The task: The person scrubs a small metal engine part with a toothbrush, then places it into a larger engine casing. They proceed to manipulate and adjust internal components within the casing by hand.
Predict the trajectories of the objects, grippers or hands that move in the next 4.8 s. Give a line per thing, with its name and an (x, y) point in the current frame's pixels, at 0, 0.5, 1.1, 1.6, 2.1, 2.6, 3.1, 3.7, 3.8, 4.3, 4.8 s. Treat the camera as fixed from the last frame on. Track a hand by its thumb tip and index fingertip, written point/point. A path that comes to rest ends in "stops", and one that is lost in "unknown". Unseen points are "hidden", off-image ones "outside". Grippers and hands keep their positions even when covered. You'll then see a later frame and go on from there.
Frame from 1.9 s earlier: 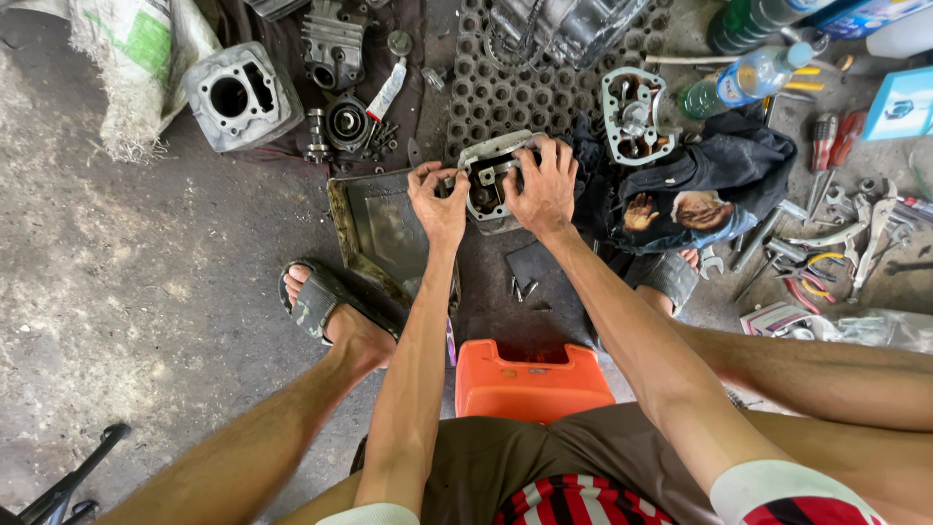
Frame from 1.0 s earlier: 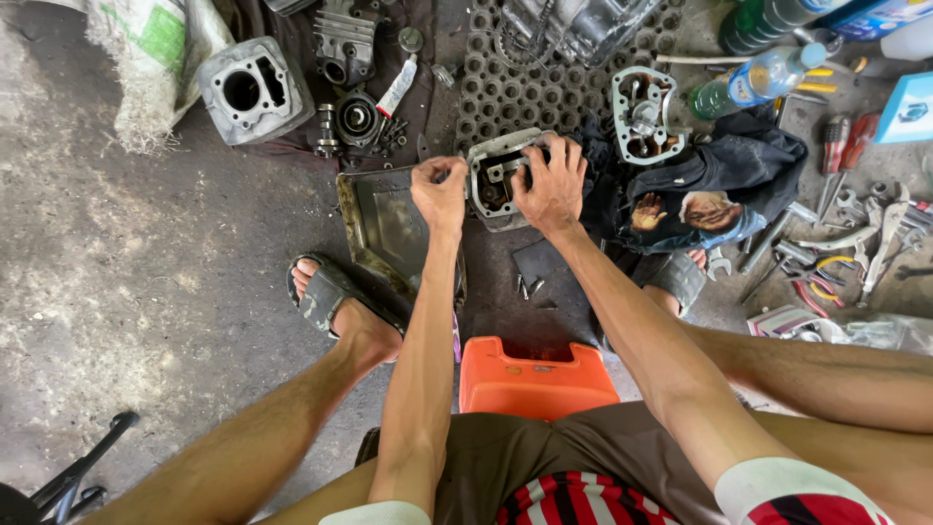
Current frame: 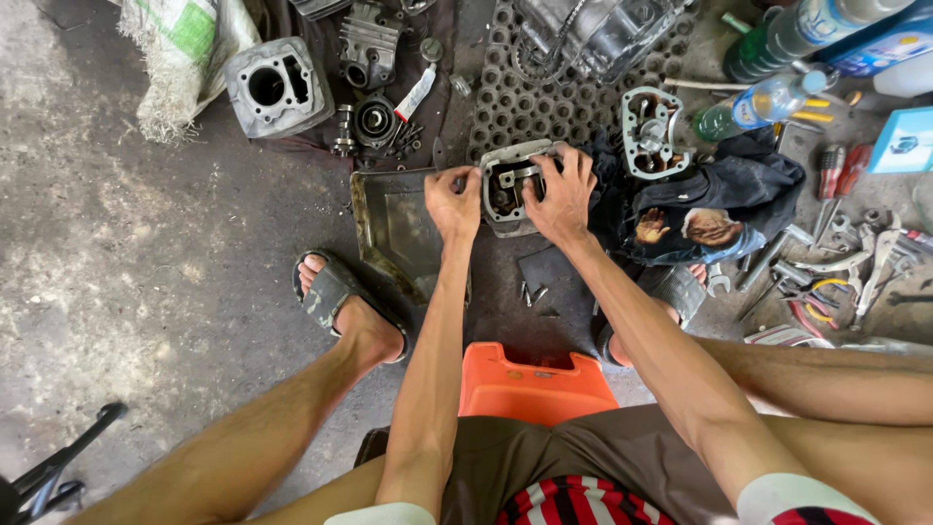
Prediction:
small metal rocker arm: hidden hidden (489, 160) (506, 175) (498, 168) (489, 164) (478, 168) (480, 170) (477, 175) hidden hidden
left hand: (474, 172)/(470, 169) (462, 174)/(460, 177) (479, 165)/(476, 162) (474, 191)/(463, 173) (474, 191)/(461, 173) (472, 191)/(458, 173) (475, 193)/(461, 175) (476, 193)/(462, 174) (474, 195)/(461, 176) (475, 195)/(462, 175) (479, 201)/(462, 185)
right hand: (531, 183)/(536, 164) (488, 179)/(497, 173) (479, 159)/(479, 152) (493, 175)/(493, 166) (488, 173)/(484, 166) (480, 170)/(473, 164) (473, 172)/(470, 174) (480, 169)/(479, 171) (476, 171)/(477, 173) (477, 159)/(477, 167) (477, 173)/(474, 184)

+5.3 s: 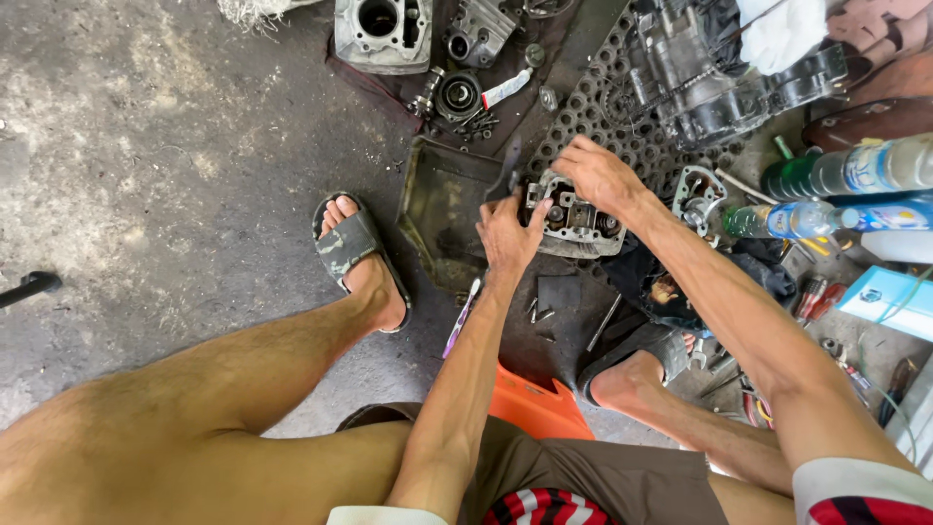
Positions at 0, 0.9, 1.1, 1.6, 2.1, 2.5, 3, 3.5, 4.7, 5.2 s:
dark oily tray: (455, 211) (427, 185) stops
left hand: (546, 205)/(520, 192) (479, 209)/(480, 199) (475, 207)/(474, 195) (506, 184)/(501, 179) (532, 197)/(527, 192) stops

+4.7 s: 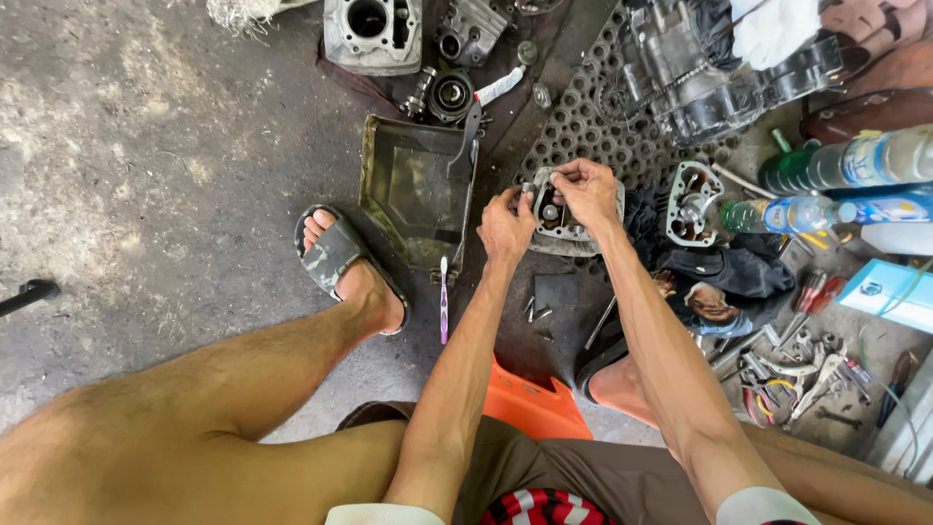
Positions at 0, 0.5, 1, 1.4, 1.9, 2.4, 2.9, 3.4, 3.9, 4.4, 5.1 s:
small metal rocker arm: (566, 179) (566, 182) (564, 176) (566, 180) (587, 168) (578, 169) (565, 174) (579, 160) (567, 171) (584, 164) (558, 176)

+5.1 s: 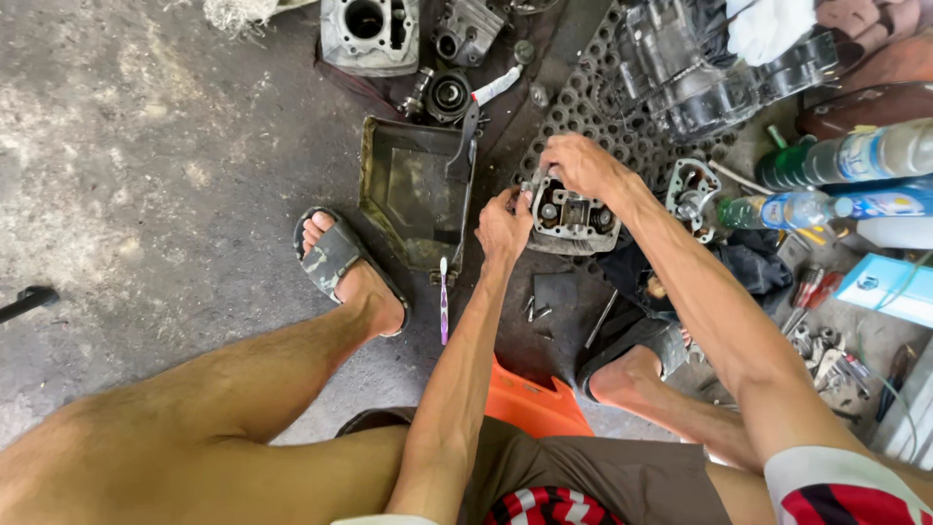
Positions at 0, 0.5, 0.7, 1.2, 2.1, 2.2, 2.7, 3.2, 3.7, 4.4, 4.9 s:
small metal rocker arm: (553, 171) (548, 171) (568, 157) (546, 197) (562, 193) (564, 190) (555, 183) (558, 183) (564, 188) stops
right hand: (547, 173)/(546, 175) (540, 172)/(540, 176) (556, 171)/(556, 167) (544, 187)/(552, 192) (551, 192)/(552, 189) (553, 190)/(555, 189) (549, 183)/(551, 187) (554, 181)/(558, 181) (552, 186)/(554, 184) stops

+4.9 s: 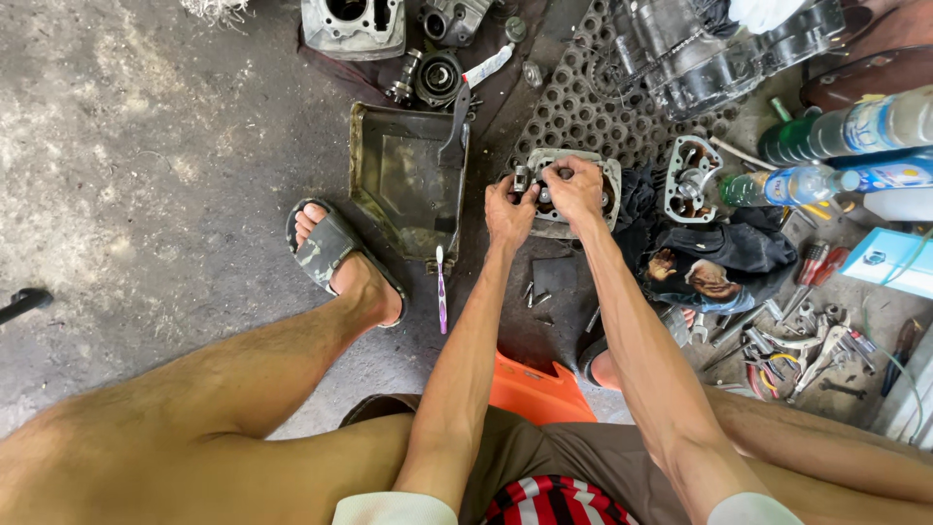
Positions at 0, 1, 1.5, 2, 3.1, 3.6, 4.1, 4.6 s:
small metal rocker arm: (561, 174) (561, 157) (588, 163) (590, 175) (599, 186) (594, 182) (575, 163) (548, 182)
left hand: (535, 188)/(520, 177) (534, 189)/(518, 177) (541, 177)/(533, 160) (540, 163)/(541, 161) (545, 168)/(550, 166) (525, 122)/(515, 117) (533, 171)/(531, 162) (534, 178)/(528, 157)
right hand: (546, 170)/(548, 169) (550, 161)/(551, 160) (575, 159)/(575, 161) (581, 169)/(579, 172) (587, 177)/(585, 177) (586, 178)/(583, 178) (560, 161)/(561, 161) (545, 171)/(545, 176)

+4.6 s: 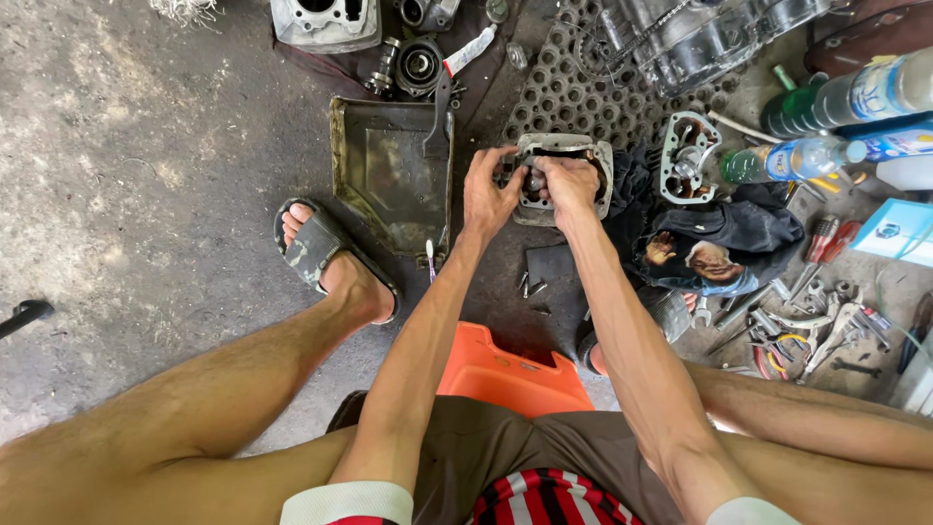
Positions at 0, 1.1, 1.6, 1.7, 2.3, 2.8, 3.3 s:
left hand: (523, 169)/(515, 148) (524, 157)/(518, 153) (521, 155)/(515, 154) (523, 156)/(517, 155) (521, 152)/(518, 153) (521, 145)/(519, 147) (520, 141)/(516, 138)

